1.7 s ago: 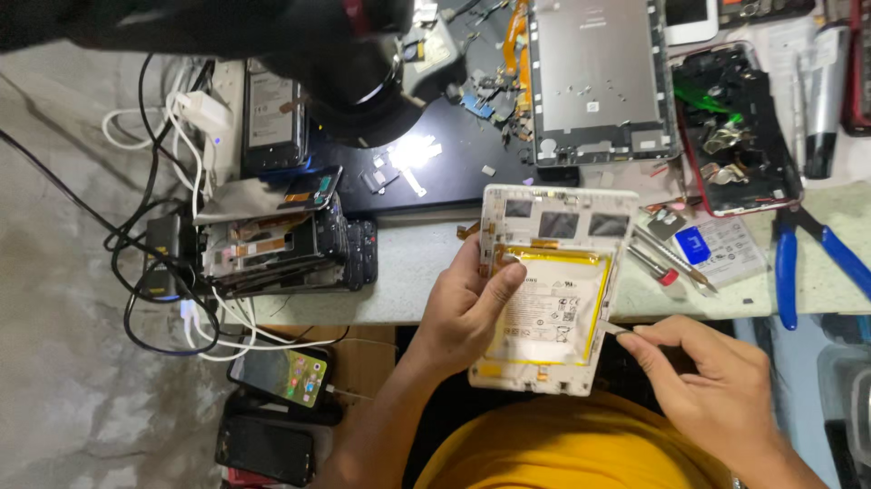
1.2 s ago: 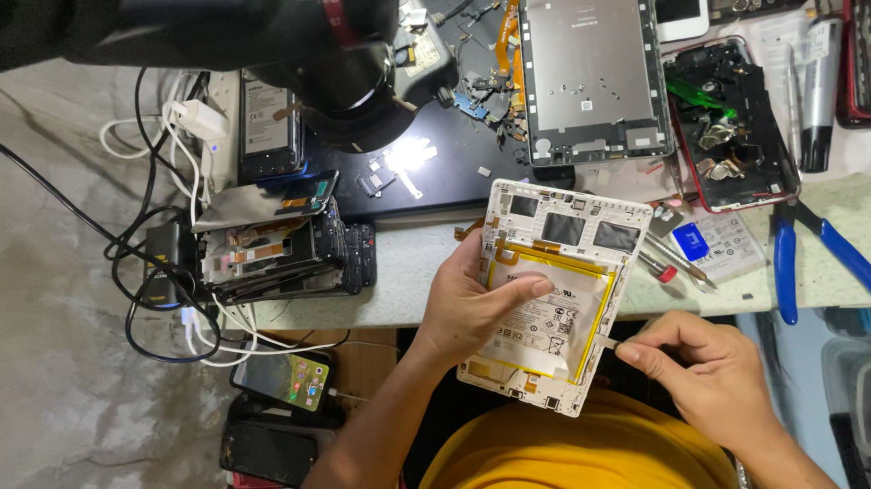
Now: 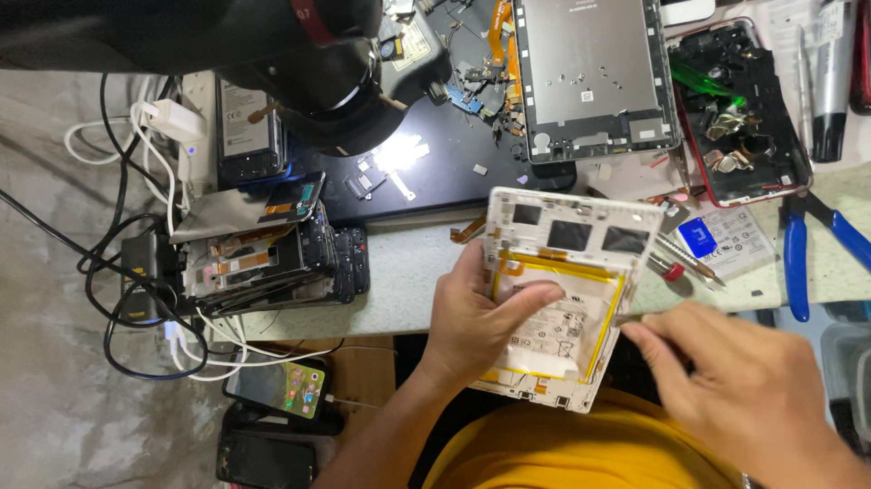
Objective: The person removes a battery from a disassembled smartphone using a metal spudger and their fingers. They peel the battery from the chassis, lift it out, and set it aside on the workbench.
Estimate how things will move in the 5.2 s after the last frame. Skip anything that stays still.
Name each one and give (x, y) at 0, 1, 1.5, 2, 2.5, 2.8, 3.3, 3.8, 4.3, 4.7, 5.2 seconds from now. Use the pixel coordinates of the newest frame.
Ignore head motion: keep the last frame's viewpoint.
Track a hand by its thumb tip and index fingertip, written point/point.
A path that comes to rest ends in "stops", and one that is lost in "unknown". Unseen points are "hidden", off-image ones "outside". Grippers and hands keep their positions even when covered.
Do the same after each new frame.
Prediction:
white tablet chassis: (558, 297) (563, 299) (561, 306) (563, 296) (552, 291) (557, 296) (553, 299) (543, 285) (543, 293) (535, 278) (534, 278)
yellow-edged white battery: (555, 316) (554, 321) (552, 327) (555, 315) (549, 312) (552, 316) (548, 318) (542, 307) (539, 315) (535, 302) (536, 303)
flat metal spudger: (627, 322) (632, 334) (625, 340) (630, 327) (621, 332) (617, 336) (622, 336) (616, 335) (610, 342) (620, 335) (611, 342)
left hand: (549, 286)/(531, 257) (552, 293)/(534, 264) (553, 297)/(538, 264) (545, 290)/(530, 255) (542, 288)/(524, 258) (546, 290)/(527, 257) (539, 291)/(528, 254) (534, 279)/(519, 255) (529, 280)/(514, 251) stops
right hand: (638, 335)/(657, 335) (650, 343)/(664, 339) (645, 350)/(650, 346) (652, 341)/(653, 334) (640, 344)/(658, 340) (641, 348)/(649, 343) (633, 343)/(630, 346) (629, 344)/(651, 343) (631, 350)/(647, 353) (643, 345)/(662, 343) (631, 352)/(640, 348)

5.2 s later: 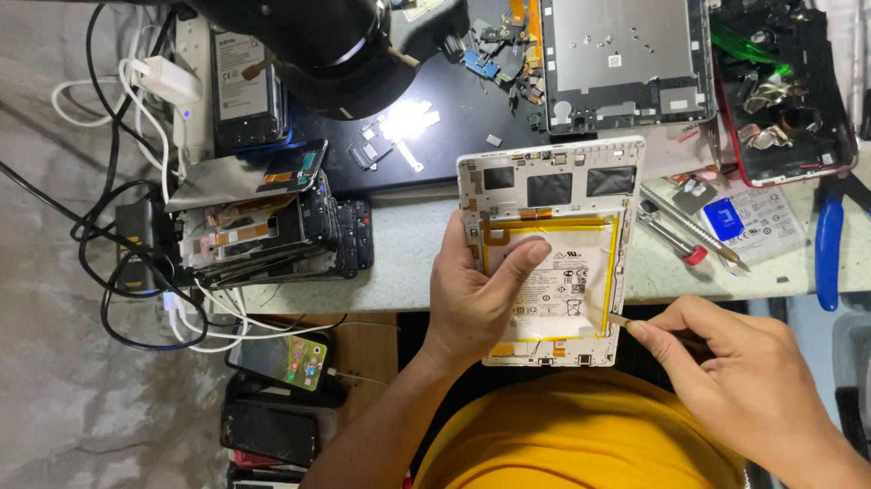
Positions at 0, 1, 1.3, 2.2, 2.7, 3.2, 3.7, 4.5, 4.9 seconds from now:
white tablet chassis: (550, 253) (542, 250) (542, 251) (543, 253) (544, 261) (550, 258) (546, 252) (550, 256) (561, 267)
flat metal spudger: (623, 322) (624, 325) (614, 321) (628, 318) (620, 320) (643, 305) (639, 301) (635, 301) (630, 306)
right hand: (644, 332)/(654, 329) (640, 333)/(649, 331) (636, 332)/(641, 328) (657, 333)/(663, 326) (639, 328)/(649, 332) (679, 322)/(682, 315) (666, 316)/(681, 311) (655, 314)/(681, 315) (637, 316)/(658, 315)

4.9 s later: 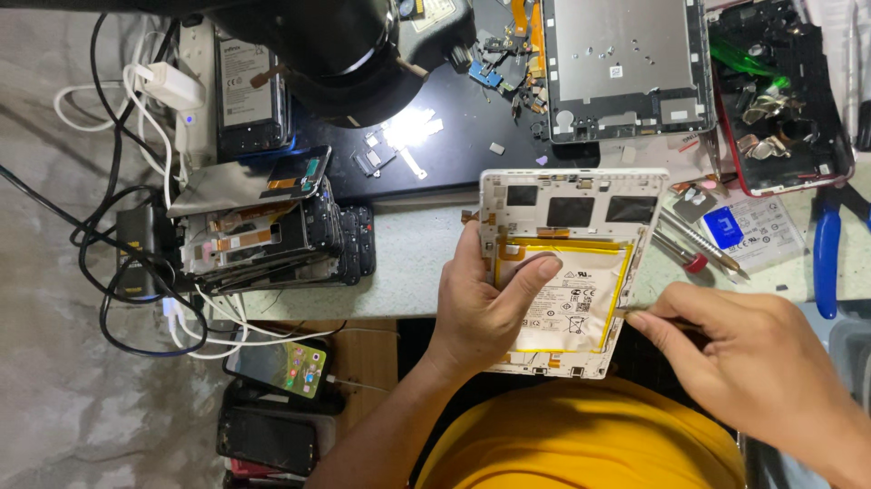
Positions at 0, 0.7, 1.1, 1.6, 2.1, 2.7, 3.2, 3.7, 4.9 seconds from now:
white tablet chassis: (562, 273) (545, 263) (554, 265) (550, 277) (543, 271) (554, 276) (581, 280) (577, 279) (594, 268)
yellow-edged white battery: (559, 296) (546, 286) (552, 288) (542, 304) (538, 296) (554, 290) (577, 288) (567, 283) (545, 284)
flat metal spudger: (630, 311) (632, 315) (622, 317) (621, 341) (611, 325) (654, 321) (693, 306) (693, 305) (702, 304)
left hand: (550, 262)/(531, 237) (529, 249)/(521, 229) (537, 252)/(524, 228) (516, 253)/(519, 231) (517, 249)/(515, 229) (515, 231)/(515, 211) (650, 377)/(487, 226) (624, 353)/(475, 218) (569, 345)/(487, 206)
right hand: (637, 321)/(658, 320) (661, 328)/(673, 321) (638, 325)/(648, 326) (627, 345)/(631, 348) (625, 335)/(637, 342) (644, 338)/(638, 309) (642, 314)/(633, 317) (642, 321)/(632, 310) (647, 306)/(644, 309)

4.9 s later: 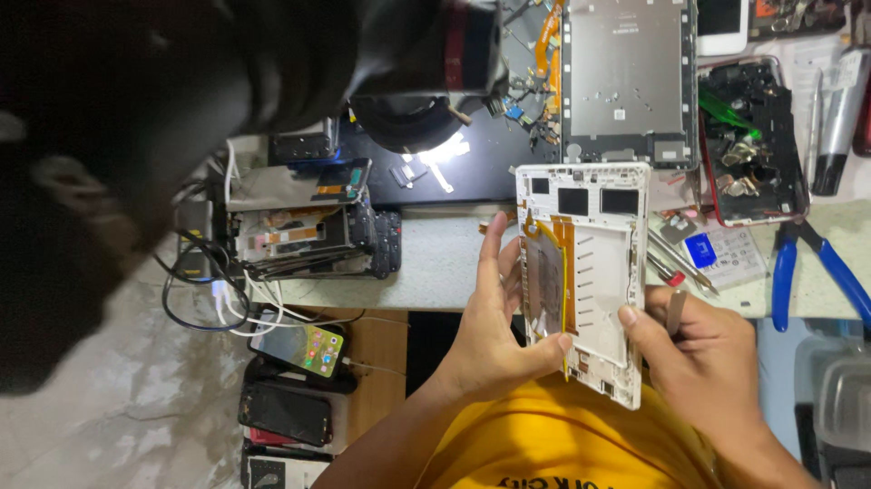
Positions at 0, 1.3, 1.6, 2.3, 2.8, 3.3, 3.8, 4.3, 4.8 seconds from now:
white tablet chassis: (585, 278) (574, 291) (581, 282) (571, 262) (586, 264) (605, 248) (560, 294) (572, 288) (567, 277)
yellow-edged white battery: (543, 289) (528, 288) (530, 285) (571, 275) (586, 281) (608, 269) (570, 320) (585, 305) (579, 290)
flat metal spudger: (674, 314) (631, 338) (649, 321) (690, 281) (667, 247) (692, 244) (630, 262) (644, 269) (686, 316)
left hand: (562, 341)/(495, 218) (536, 312)/(545, 309) (556, 318)/(546, 274) (572, 290)/(552, 248) (533, 255)/(554, 272) (544, 254)/(573, 261) (529, 297)/(560, 172) (510, 223)/(587, 157) (498, 204)/(577, 139)
right hand: (628, 313)/(625, 316) (600, 328)/(604, 326) (615, 315)/(623, 341) (636, 287)/(656, 245) (621, 263)/(656, 223) (630, 248)/(672, 220) (592, 287)/(590, 265) (605, 283)/(622, 298) (631, 324)/(644, 321)

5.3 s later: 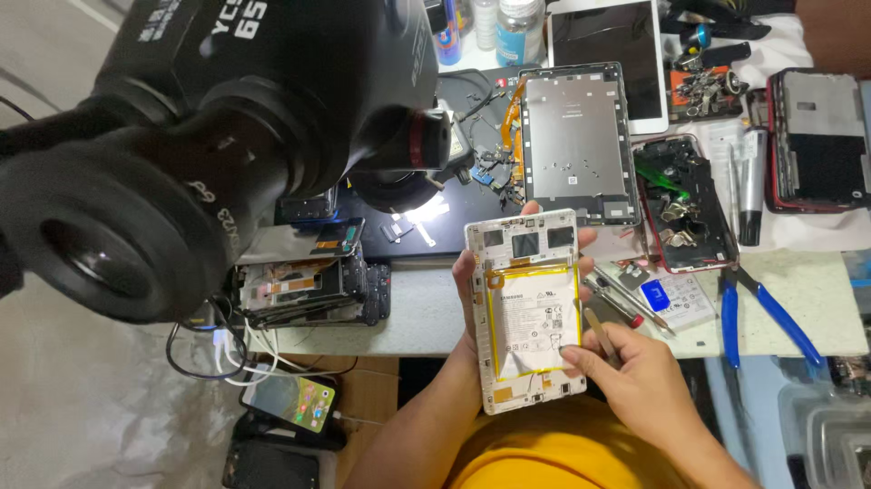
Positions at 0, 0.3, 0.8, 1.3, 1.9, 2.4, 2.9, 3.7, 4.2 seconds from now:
white tablet chassis: (527, 311) (517, 317) (527, 316) (527, 306) (541, 297) (555, 253) (563, 256) (557, 272) (573, 264)
yellow-edged white battery: (535, 319) (524, 331) (531, 324) (536, 317) (561, 321) (566, 260) (579, 261) (571, 266) (585, 262)
flat metal spudger: (600, 336) (605, 365) (578, 334) (608, 320) (606, 299) (604, 277) hidden hidden (647, 335)
left hand: (461, 241)/(533, 203) (453, 247)/(522, 204) (471, 254)/(541, 209) (445, 274)/(561, 231) (510, 297)/(585, 281) (489, 207)/(591, 207) (506, 206)/(603, 209) (528, 218)/(585, 218) (533, 205)/(602, 210)
right hand: (572, 351)/(582, 358) (570, 390)/(587, 385) (562, 359)/(579, 360) (579, 346)/(587, 340) (570, 355)/(576, 328) (589, 317)/(617, 252) (588, 335)/(598, 265) (603, 325)/(593, 285) (698, 371)/(658, 326)

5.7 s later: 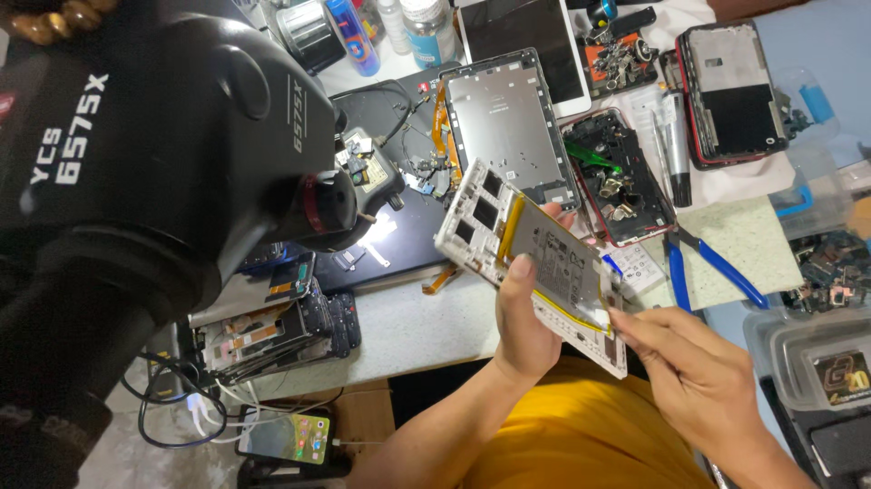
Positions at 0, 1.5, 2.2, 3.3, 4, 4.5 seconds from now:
white tablet chassis: (536, 268) (502, 355) (512, 394) (508, 379) (508, 383) (507, 375)
yellow-edged white battery: (555, 266) (501, 359) (514, 410) (507, 391) (506, 399) (506, 388)
flat metal spudger: (610, 311) (562, 308) (559, 363) (562, 368) (562, 375) (566, 392)
left hand: (517, 258)/(550, 208) (480, 315)/(442, 271) (544, 379)/(486, 301) (539, 352)/(500, 290) (554, 359)/(503, 312) (544, 339)/(495, 300)
right hand: (639, 339)/(624, 315) (589, 320)/(577, 302) (571, 381)/(577, 369) (568, 384)/(592, 378) (566, 379)/(575, 372) (570, 400)/(595, 396)

